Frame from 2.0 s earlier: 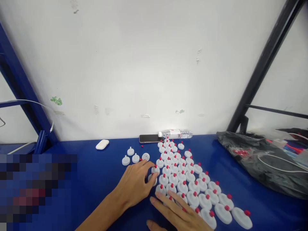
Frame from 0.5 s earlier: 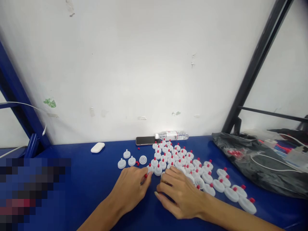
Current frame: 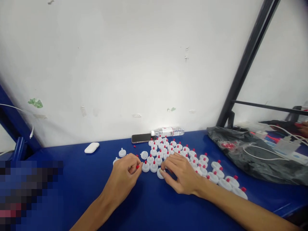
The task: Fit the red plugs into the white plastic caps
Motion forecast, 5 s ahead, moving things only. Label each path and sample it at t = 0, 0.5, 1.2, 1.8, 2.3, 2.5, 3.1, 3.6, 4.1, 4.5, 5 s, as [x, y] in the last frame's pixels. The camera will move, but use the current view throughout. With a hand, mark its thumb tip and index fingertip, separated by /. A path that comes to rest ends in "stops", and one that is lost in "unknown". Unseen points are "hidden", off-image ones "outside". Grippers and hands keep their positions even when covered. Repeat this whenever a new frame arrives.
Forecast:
white plastic nozzle cap: [161, 173] [160, 166] hidden hidden hidden hidden hidden [147, 176] [147, 175] [144, 174] [144, 174]
white plastic nozzle cap: [136, 169] [134, 162] hidden hidden hidden hidden hidden hidden [124, 173] [124, 172] hidden
left hand: [141, 163]/[129, 174] [142, 158]/[141, 156] [125, 164]/[123, 175] [131, 168]/[128, 171] [124, 165]/[129, 167] [124, 166]/[128, 168] [123, 164]/[128, 165] [123, 164]/[129, 164] [128, 167]/[131, 168] [127, 166]/[130, 167] [138, 162]/[140, 159]
right hand: [162, 171]/[163, 173] [159, 170]/[162, 171] [148, 178]/[151, 190] [138, 173]/[146, 182] [140, 172]/[146, 185] [138, 177]/[148, 187] [141, 175]/[149, 189] [135, 180]/[143, 186] [142, 180]/[133, 169] [149, 163]/[147, 161] [152, 154]/[151, 157]

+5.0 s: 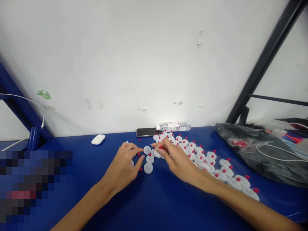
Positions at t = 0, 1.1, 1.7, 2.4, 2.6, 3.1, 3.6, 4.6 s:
left hand: [143, 155]/[144, 152] [144, 139]/[143, 147] [143, 145]/[139, 150] [146, 148]/[142, 152] [144, 149]/[140, 151] [144, 147]/[145, 150] [142, 150]/[141, 152] [155, 150]/[155, 154]
right hand: [157, 148]/[156, 151] [155, 151]/[158, 165] [158, 151]/[165, 164] [158, 152]/[159, 167] [159, 151]/[164, 167] [158, 151]/[156, 162] [155, 154]/[154, 163] [151, 163]/[151, 143]

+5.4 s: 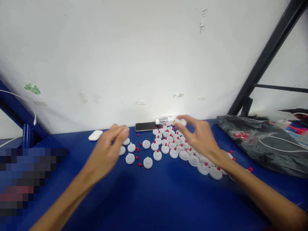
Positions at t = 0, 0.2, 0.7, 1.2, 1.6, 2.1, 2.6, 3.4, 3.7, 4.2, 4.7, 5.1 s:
white plastic nozzle cap: [180, 121] [164, 139] [157, 182] [157, 182] [157, 182] [157, 182] [157, 182] [141, 189] [145, 191] [153, 193] [146, 203] [144, 185]
white plastic nozzle cap: hidden hidden hidden [151, 156] [148, 160] [132, 149] [139, 169] [139, 180] [133, 180] [127, 179] stops
white plastic nozzle cap: [146, 144] [146, 144] [146, 144] [146, 144] [146, 144] [146, 144] [146, 144] [146, 144] [146, 144] [146, 144] [146, 144] [144, 138]
left hand: [132, 130]/[125, 146] [139, 143]/[138, 148] [143, 147]/[147, 148] [158, 159]/[156, 149] [151, 159]/[152, 159] [141, 144]/[139, 149] [146, 164]/[144, 169] [147, 176]/[140, 176] [142, 175]/[133, 177] [136, 173]/[130, 172] [146, 141]/[144, 136] [146, 139]/[143, 136]
right hand: [169, 128]/[167, 126] [160, 142]/[160, 136] [154, 164]/[155, 156] [156, 149]/[157, 150] [157, 153]/[165, 163] [157, 154]/[156, 150] [166, 142]/[165, 144] [146, 191]/[151, 187] [151, 182]/[151, 183] [148, 190]/[149, 186] [145, 212]/[145, 202] [148, 194]/[146, 194]

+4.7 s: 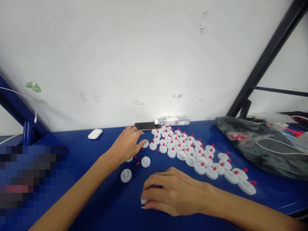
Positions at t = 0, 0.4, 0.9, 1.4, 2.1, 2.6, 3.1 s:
white plastic nozzle cap: [144, 200] [142, 183] stops
white plastic nozzle cap: [119, 149] [119, 149] [119, 149] [121, 147] [118, 167] [118, 167] hidden
white plastic nozzle cap: [129, 157] [129, 157] [129, 157] [129, 157] [129, 157] [129, 157] [148, 161]
white plastic nozzle cap: [145, 144] [143, 138] hidden hidden hidden hidden hidden
left hand: [146, 141]/[143, 136] [145, 138]/[142, 136] [122, 140]/[129, 139] [127, 146]/[129, 140] [125, 161]/[124, 160] [128, 153]/[125, 160] [154, 169]/[152, 153]
right hand: [142, 209]/[143, 199] [146, 192]/[144, 191] [160, 150]/[155, 147] [156, 158]/[149, 148] [162, 148]/[154, 150] [161, 153]/[153, 156] [151, 158]/[153, 158]

